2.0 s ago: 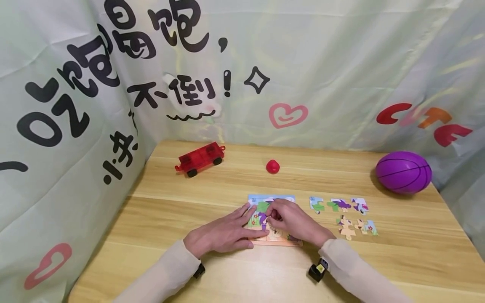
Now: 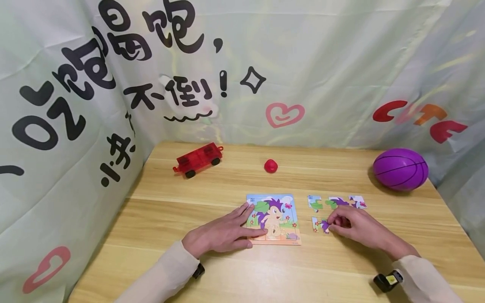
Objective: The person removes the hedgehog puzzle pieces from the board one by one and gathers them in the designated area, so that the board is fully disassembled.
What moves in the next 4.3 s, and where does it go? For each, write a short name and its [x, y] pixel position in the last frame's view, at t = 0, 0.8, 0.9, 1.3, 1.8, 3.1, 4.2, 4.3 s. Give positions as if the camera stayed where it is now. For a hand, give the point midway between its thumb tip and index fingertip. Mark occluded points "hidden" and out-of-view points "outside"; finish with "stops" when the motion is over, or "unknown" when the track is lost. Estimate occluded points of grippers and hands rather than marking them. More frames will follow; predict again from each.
right hand: [334, 227] [333, 227] [333, 227] [339, 220] [334, 228] [295, 231] [298, 230] [305, 229]

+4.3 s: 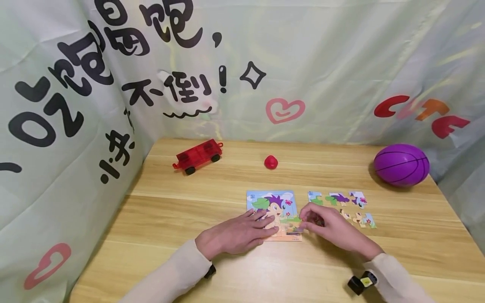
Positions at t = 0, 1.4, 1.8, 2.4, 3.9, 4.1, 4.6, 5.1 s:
green and tan corner piece with purple rock: [293, 225] [376, 243] [377, 247] [377, 247] hidden [376, 246] stops
right hand: [306, 225] [388, 243] [386, 245] [387, 246] [310, 220] [296, 225] [288, 230] [287, 231]

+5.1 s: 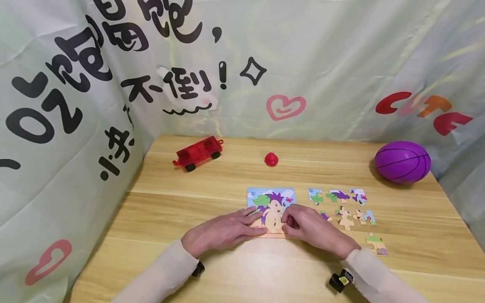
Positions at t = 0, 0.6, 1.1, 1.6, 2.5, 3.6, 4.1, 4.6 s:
tan puzzle piece with hedgehog feet: [274, 227] [273, 224] [295, 220] [336, 228] [356, 244] [350, 247] stops
right hand: [288, 228] [289, 224] [312, 222] [354, 233] [376, 249] [367, 251] stops

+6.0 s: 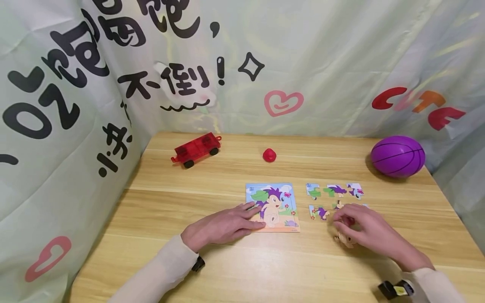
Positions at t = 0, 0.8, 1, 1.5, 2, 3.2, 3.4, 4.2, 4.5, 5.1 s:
corner puzzle piece with pink patch: hidden [257, 221] [257, 221] [257, 220] [275, 214] [321, 236] stops
left hand: [262, 231] [258, 218] [258, 219] unknown
right hand: [338, 226] [279, 219] [274, 220] [267, 217] [286, 213] [330, 235] stops

